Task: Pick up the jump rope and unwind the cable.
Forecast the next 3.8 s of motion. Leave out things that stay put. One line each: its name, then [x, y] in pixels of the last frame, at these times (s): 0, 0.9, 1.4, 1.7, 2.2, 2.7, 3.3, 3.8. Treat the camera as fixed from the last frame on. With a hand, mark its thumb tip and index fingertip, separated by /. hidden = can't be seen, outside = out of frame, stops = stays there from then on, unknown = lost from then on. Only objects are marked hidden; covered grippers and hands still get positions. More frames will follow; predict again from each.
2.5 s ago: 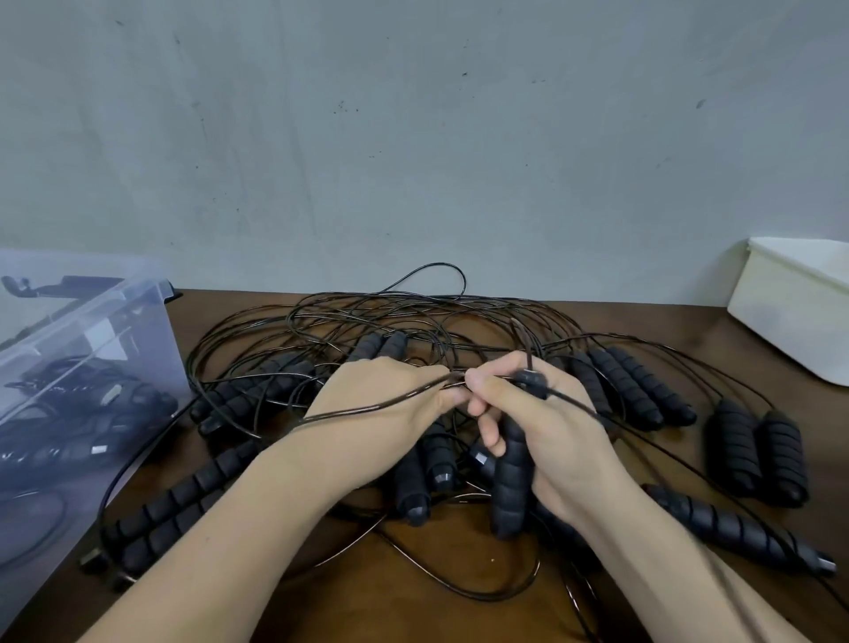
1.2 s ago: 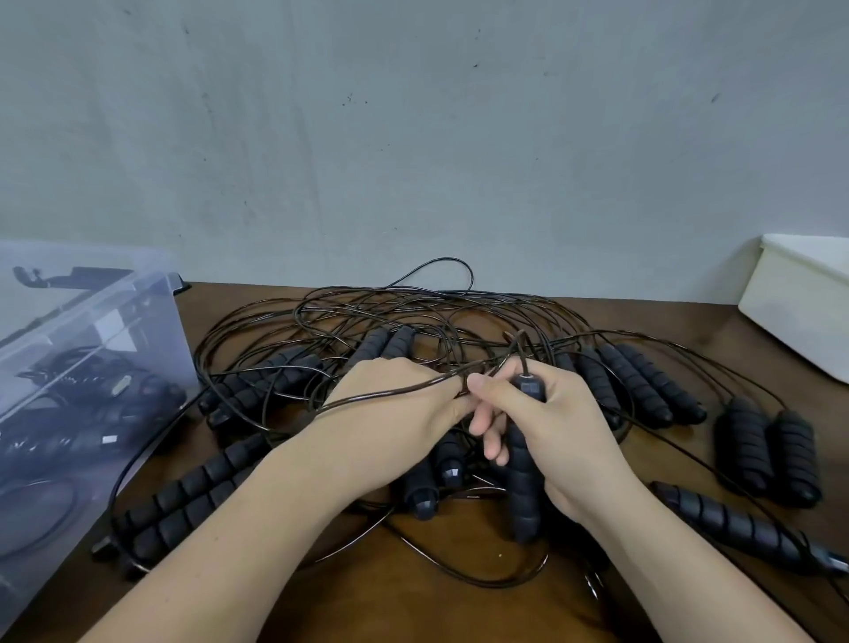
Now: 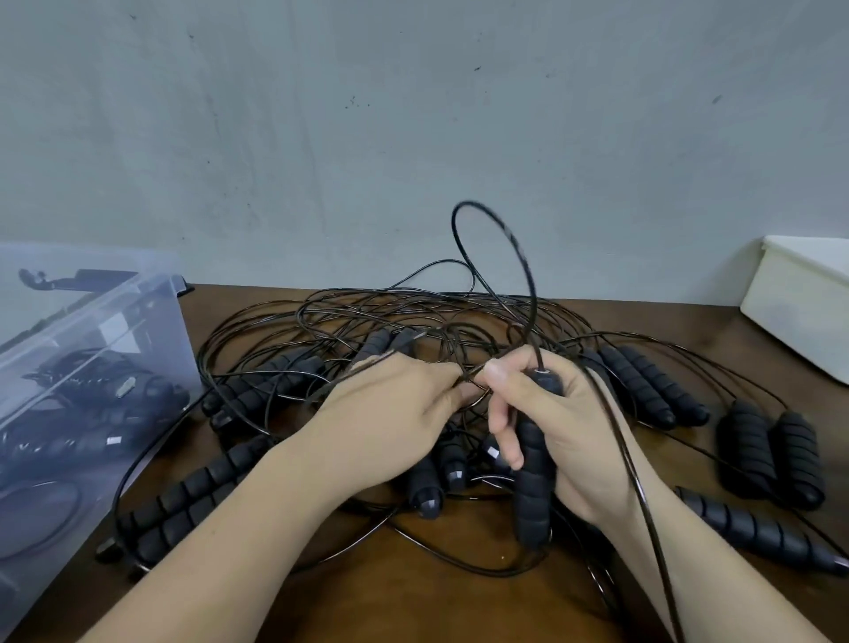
black jump rope with foam handles: [536, 467] [581, 440] [569, 456] [549, 452] [546, 463] [605, 415] [540, 456] [592, 432]
left hand: [471, 380]/[439, 410] [409, 362]/[416, 377] [467, 410]/[466, 433] [469, 405]/[459, 434] [480, 421]/[468, 414] [456, 364]/[408, 399] [482, 392]/[422, 421] [436, 350]/[390, 380]
right hand: [492, 369]/[492, 393] [571, 320]/[576, 353] [541, 325]/[532, 370] [517, 354]/[520, 369] [505, 369]/[505, 383] [605, 316]/[608, 325] [504, 360]/[517, 373] [583, 317]/[573, 335]

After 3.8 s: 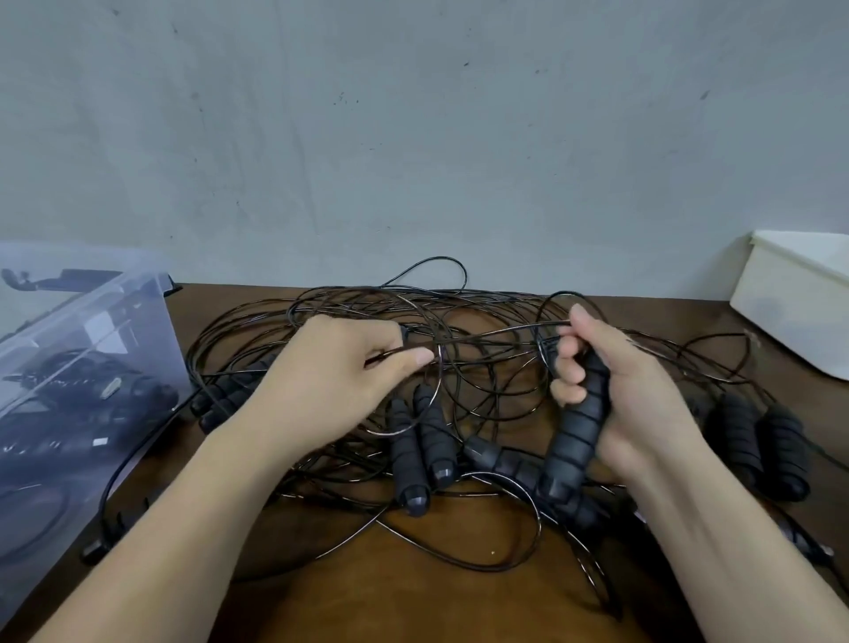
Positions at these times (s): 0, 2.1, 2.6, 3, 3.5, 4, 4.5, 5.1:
black jump rope with foam handles: [578, 427] [526, 453] [520, 460] [580, 416] [525, 472] [519, 480] [532, 460] [544, 442]
left hand: [423, 347]/[378, 378] [448, 361]/[406, 382] [466, 375]/[442, 388] [431, 363]/[411, 380] [449, 359]/[426, 377] [471, 382]/[454, 399] [460, 373]/[437, 390] [455, 366]/[438, 378]
right hand: [570, 312]/[561, 330] [496, 358]/[499, 344] [479, 367]/[484, 374] [585, 311]/[597, 329] [502, 370]/[486, 361] [476, 365]/[480, 401] [503, 346]/[487, 354] [536, 326]/[512, 335]

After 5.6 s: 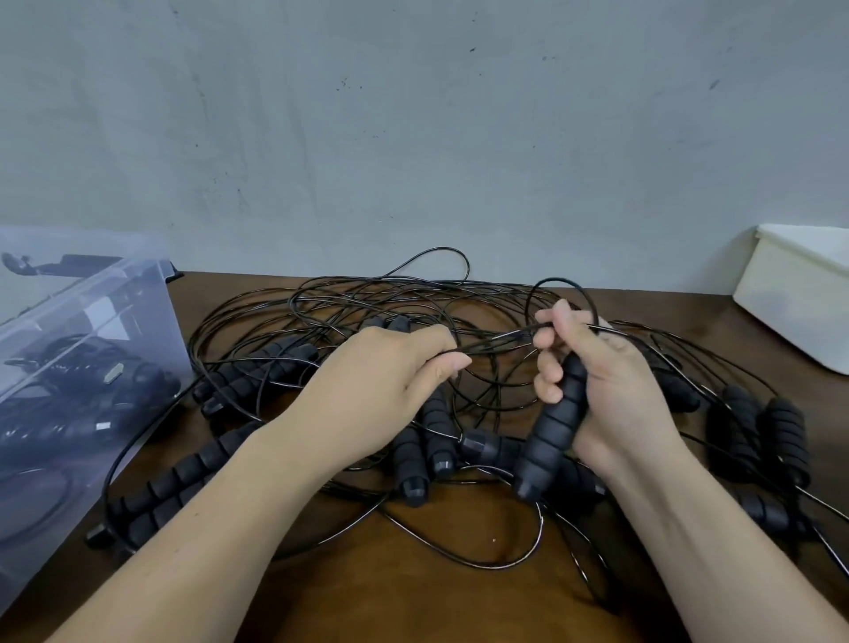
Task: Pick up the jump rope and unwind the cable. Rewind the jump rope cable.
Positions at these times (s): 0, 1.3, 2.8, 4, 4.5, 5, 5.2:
black jump rope with foam handles: [556, 424] [500, 461] [483, 453] [508, 397] [498, 277] [480, 285] [420, 214]
left hand: [462, 351]/[450, 366] [392, 283]/[399, 320] [461, 376]/[446, 336] [478, 325]/[474, 268] [462, 119]/[458, 180] [419, 140]/[426, 193] [361, 102]/[369, 156]
right hand: [558, 310]/[534, 321] [487, 438]/[454, 371] [464, 366]/[456, 350] [498, 298]/[471, 291] unknown

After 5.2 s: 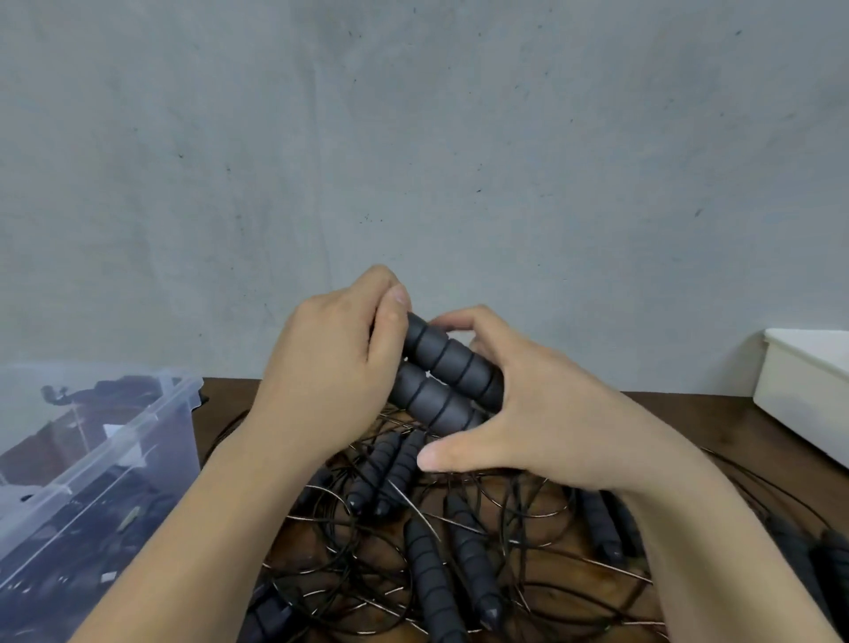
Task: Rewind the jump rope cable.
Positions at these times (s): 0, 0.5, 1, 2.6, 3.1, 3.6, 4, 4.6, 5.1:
black jump rope with foam handles: [444, 378] [469, 322] [478, 300] [465, 320] [498, 288] [488, 387] [467, 432] [498, 410] [473, 370]
left hand: [392, 284]/[396, 322] [383, 269]/[394, 279] [355, 262]/[336, 288] [496, 403]/[480, 432] [492, 363]/[476, 405] [449, 362]/[438, 376] [460, 390]/[431, 399] [433, 396]/[434, 368] [396, 359]/[424, 365]
right hand: [427, 462]/[424, 342] [458, 350]/[466, 284] [484, 318]/[475, 294] [498, 300]/[474, 327] [501, 307]/[502, 294] [477, 406]/[473, 393] [471, 451]/[483, 434] [502, 421]/[511, 412] [486, 365]/[490, 389]

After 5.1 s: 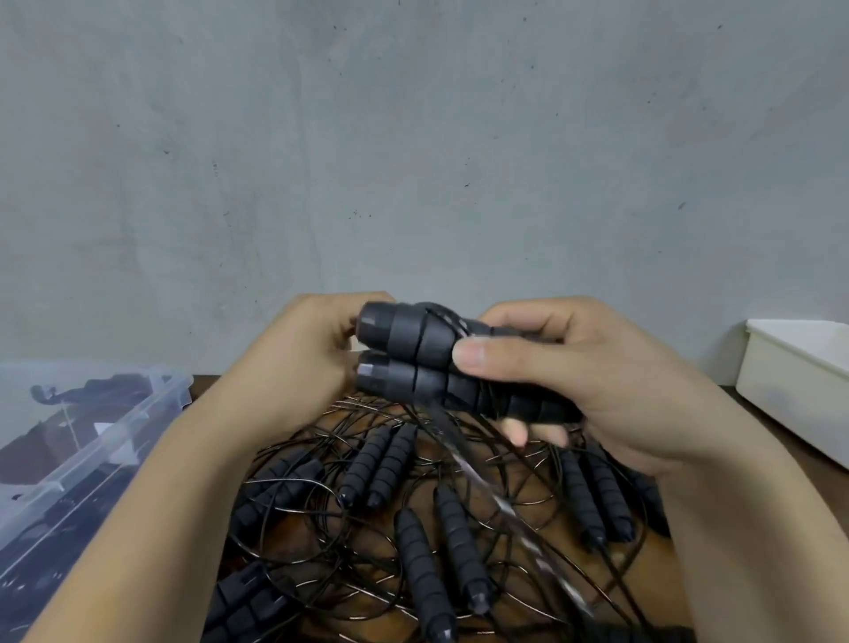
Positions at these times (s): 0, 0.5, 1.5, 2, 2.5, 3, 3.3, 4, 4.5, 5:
black jump rope with foam handles: [454, 365] [452, 285] [574, 190] [499, 442] [536, 565] [508, 393] [509, 375] outside outside outside
left hand: [381, 355]/[408, 361] [436, 313]/[433, 288] [533, 423]/[559, 457] [425, 401]/[400, 459] [427, 436]/[445, 474] [471, 499]/[457, 578] [432, 493]/[390, 571] [468, 434]/[387, 487] [510, 424]/[418, 428] [414, 440]/[351, 405]
right hand: [463, 359]/[470, 382] [466, 259]/[451, 297] [589, 145]/[578, 197] [488, 473]/[495, 427] outside/[532, 615] [551, 479]/[528, 401] [527, 421]/[492, 303] outside outside outside

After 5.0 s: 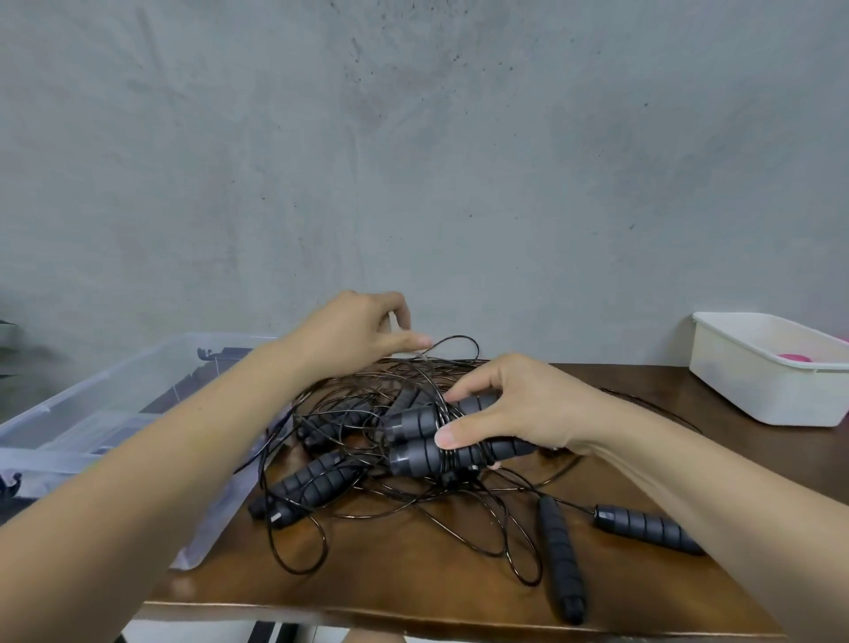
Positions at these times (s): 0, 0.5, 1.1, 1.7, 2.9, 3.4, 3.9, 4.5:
black jump rope with foam handles: [451, 435] [484, 423] [502, 411] [511, 385] [470, 345] [489, 369] [458, 431] [488, 321]
left hand: [432, 340]/[403, 332] [460, 386]/[478, 370] [411, 329]/[418, 335] [394, 353]/[398, 346] [461, 382]/[459, 408] [465, 381]/[434, 390] [466, 362]/[436, 375] [490, 422]/[476, 449]
right hand: [434, 434]/[435, 405] [459, 415]/[460, 404] [488, 407]/[481, 392] [499, 375]/[492, 356] [502, 398]/[490, 334] [501, 408]/[506, 353] [513, 469]/[491, 408] [495, 362]/[486, 302]

